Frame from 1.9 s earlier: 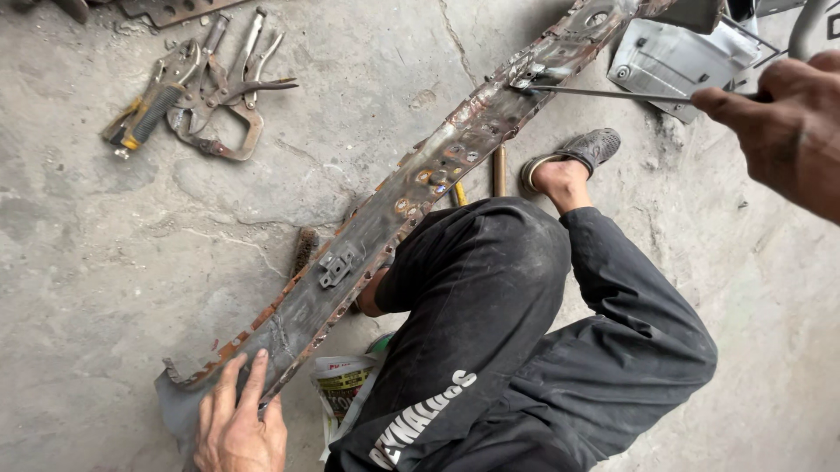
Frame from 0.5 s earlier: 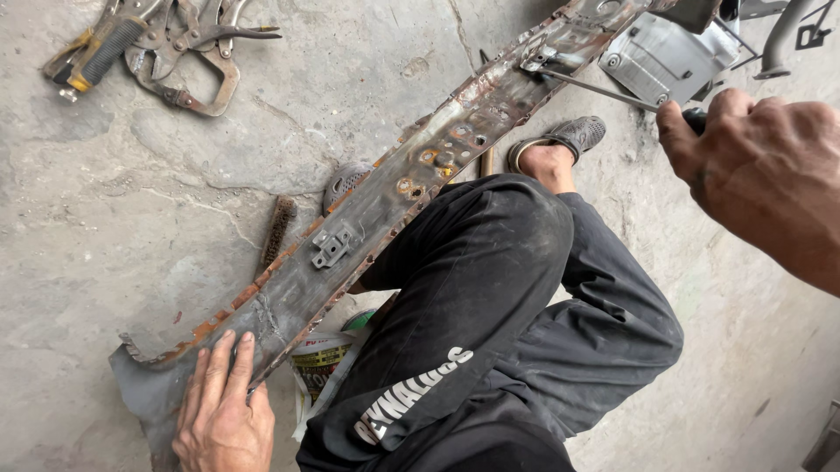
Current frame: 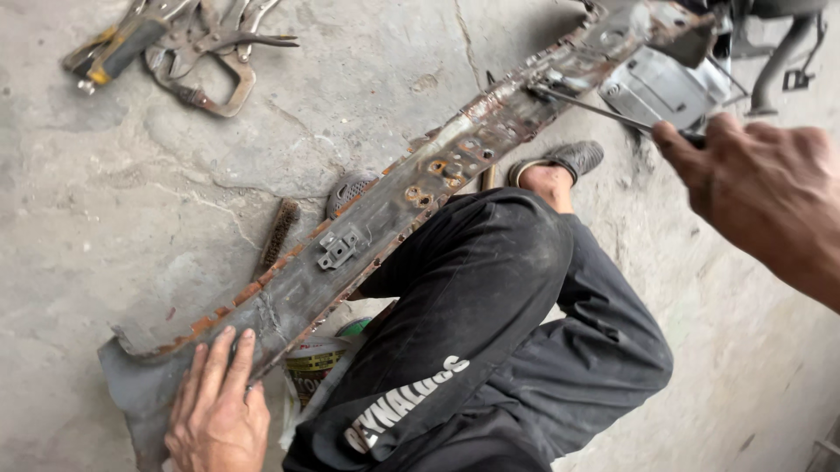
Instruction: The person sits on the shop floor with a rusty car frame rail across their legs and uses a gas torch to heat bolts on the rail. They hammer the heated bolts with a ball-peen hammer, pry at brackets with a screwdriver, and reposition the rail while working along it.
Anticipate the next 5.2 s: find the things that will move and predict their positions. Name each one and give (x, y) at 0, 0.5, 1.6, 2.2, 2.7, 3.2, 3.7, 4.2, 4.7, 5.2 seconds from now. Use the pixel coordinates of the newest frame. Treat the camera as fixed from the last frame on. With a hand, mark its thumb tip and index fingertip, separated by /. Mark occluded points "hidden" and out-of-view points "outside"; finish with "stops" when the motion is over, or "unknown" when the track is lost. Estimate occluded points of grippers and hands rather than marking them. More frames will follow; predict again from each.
long flathead screwdriver: (635, 123) (643, 120) (653, 118) (656, 111) (661, 110) (666, 118) (664, 121) (677, 130) (637, 137) (623, 143)
right hand: (691, 156)/(678, 134) (693, 148)/(686, 135) (721, 142)/(696, 118) (709, 138)/(692, 117) (735, 147)/(702, 104) (715, 146)/(696, 122) (751, 159)/(704, 120) (719, 158)/(706, 135) (699, 168)/(678, 134) (676, 186)/(668, 155)

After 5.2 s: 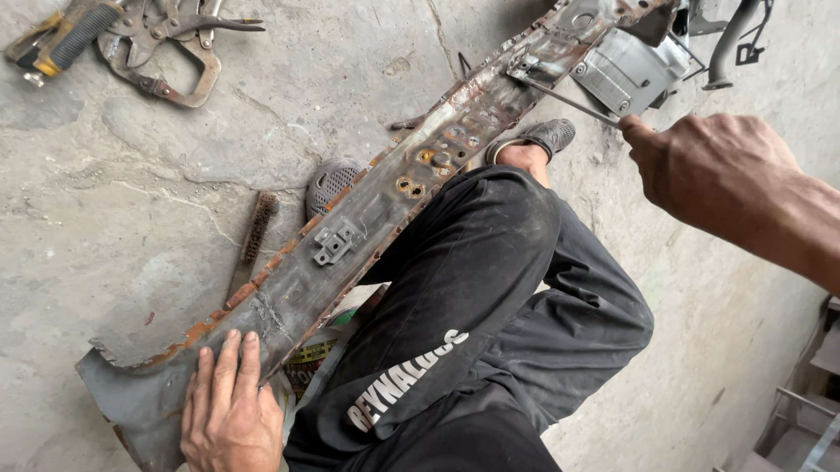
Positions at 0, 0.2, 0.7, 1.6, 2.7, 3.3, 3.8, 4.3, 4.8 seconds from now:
rusty car frame rail: (391, 197) (390, 200) (381, 206) (376, 210) (377, 209) (379, 209) (380, 211) (382, 207) (296, 130)
long flathead screwdriver: (601, 117) (602, 126) (580, 134) (556, 139) (561, 135) (565, 137) (568, 131) (532, 130) (573, 203)
left hand: (258, 376)/(250, 334) (258, 377)/(250, 335) (263, 380)/(249, 337) (259, 387)/(244, 343) (256, 384)/(244, 342) (258, 384)/(244, 342) (260, 383)/(244, 341) (258, 382)/(243, 339) (150, 280)/(126, 253)
right hand: (651, 155)/(643, 127) (638, 160)/(631, 133) (619, 164)/(623, 153) (602, 178)/(579, 142) (605, 169)/(588, 143) (618, 178)/(579, 138) (627, 161)/(592, 133) (583, 158)/(549, 123) (561, 259)/(561, 234)

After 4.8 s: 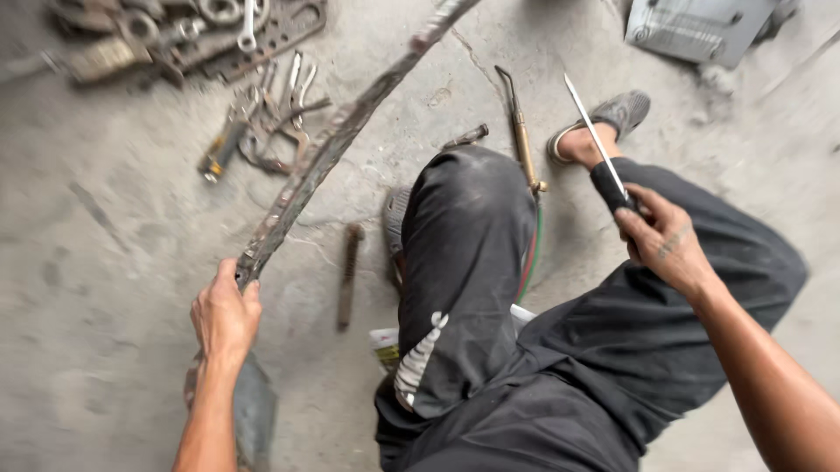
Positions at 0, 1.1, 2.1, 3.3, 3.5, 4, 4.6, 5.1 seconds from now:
rusty car frame rail: (328, 151) (312, 179) (329, 145) stops
long flathead screwdriver: (597, 144) (528, 124) (526, 110) stops
brass gas torch with hoses: (522, 147) (522, 147) (515, 151) (512, 134) (514, 96) (461, 92) (480, 149) (474, 161)
blue lighter: hidden (459, 173) (459, 173) (455, 170) (444, 150) (460, 137) (379, 100) (378, 97)
left hand: (257, 284)/(240, 265) (264, 294)/(246, 276) (303, 187)/(295, 185) (456, 156)/(456, 149) (455, 136)/(453, 131) (476, 107)/(471, 122) (381, 72)/(391, 74) (379, 67)/(386, 72)
right hand: (617, 212)/(618, 188) (530, 172)/(534, 162) (518, 184)/(530, 176) (521, 180)/(516, 166) (527, 144)/(528, 115) (482, 138)/(485, 111) (530, 191)/(516, 161) (533, 201)/(515, 176)

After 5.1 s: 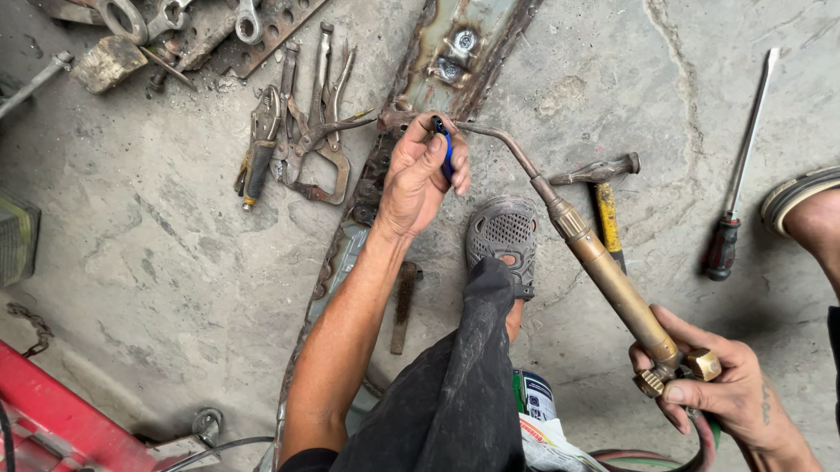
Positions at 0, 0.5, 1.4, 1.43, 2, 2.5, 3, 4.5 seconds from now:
brass gas torch with hoses: (595, 260) (588, 264) (615, 244) (616, 244) (611, 250) (616, 246) (575, 205) (570, 177)
blue lighter: (444, 148) (440, 161) (564, 211) (565, 211) (557, 218) (561, 216) (529, 188) (522, 159)
left hand: (434, 137)/(452, 131) (438, 153)/(457, 168) (601, 234)/(610, 220) (601, 234)/(610, 220) (600, 239)/(604, 220) (603, 236)/(604, 213) (563, 195)/(565, 189) (547, 165)/(554, 154)
right hand: (674, 396)/(661, 314) (666, 395)/(652, 315) (692, 385)/(664, 350) (691, 381)/(662, 357) (687, 364)/(656, 306) (681, 363)/(661, 304) (605, 323)/(610, 269) (613, 286)/(616, 233)

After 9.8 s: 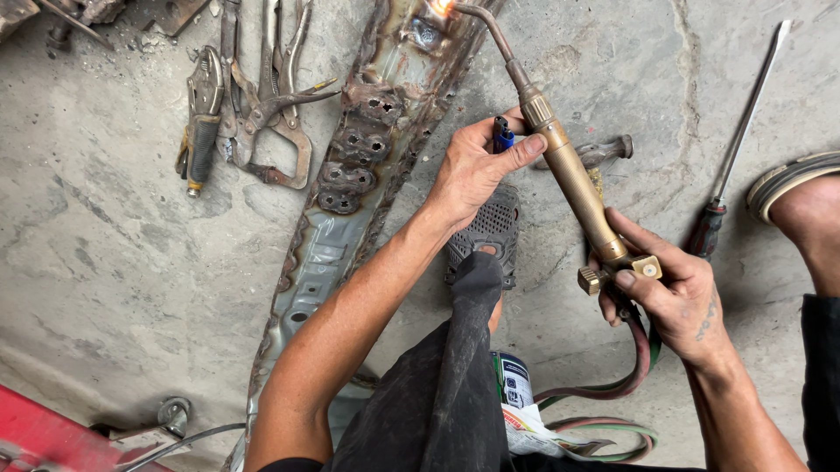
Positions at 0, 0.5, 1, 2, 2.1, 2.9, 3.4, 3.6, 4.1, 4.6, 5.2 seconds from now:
brass gas torch with hoses: (562, 160) (563, 162) (561, 162) (550, 164) (550, 164) (550, 167) (550, 187) (548, 183) stops
blue lighter: (503, 136) (505, 138) (504, 138) (495, 140) (495, 140) (494, 143) (492, 163) stops
left hand: (538, 145)/(541, 128) (540, 147)/(542, 132) (539, 147)/(540, 135) (528, 148)/(532, 131) (528, 148)/(532, 131) (527, 150)/(531, 136) (524, 172)/(527, 163) stops
right hand: (624, 277)/(616, 218) (619, 275)/(615, 220) (613, 275)/(609, 219) (592, 280)/(593, 223) (593, 279)/(593, 224) (591, 279)/(591, 224) (601, 294)/(599, 239) (604, 291)/(599, 237) (607, 291)/(603, 235) stops

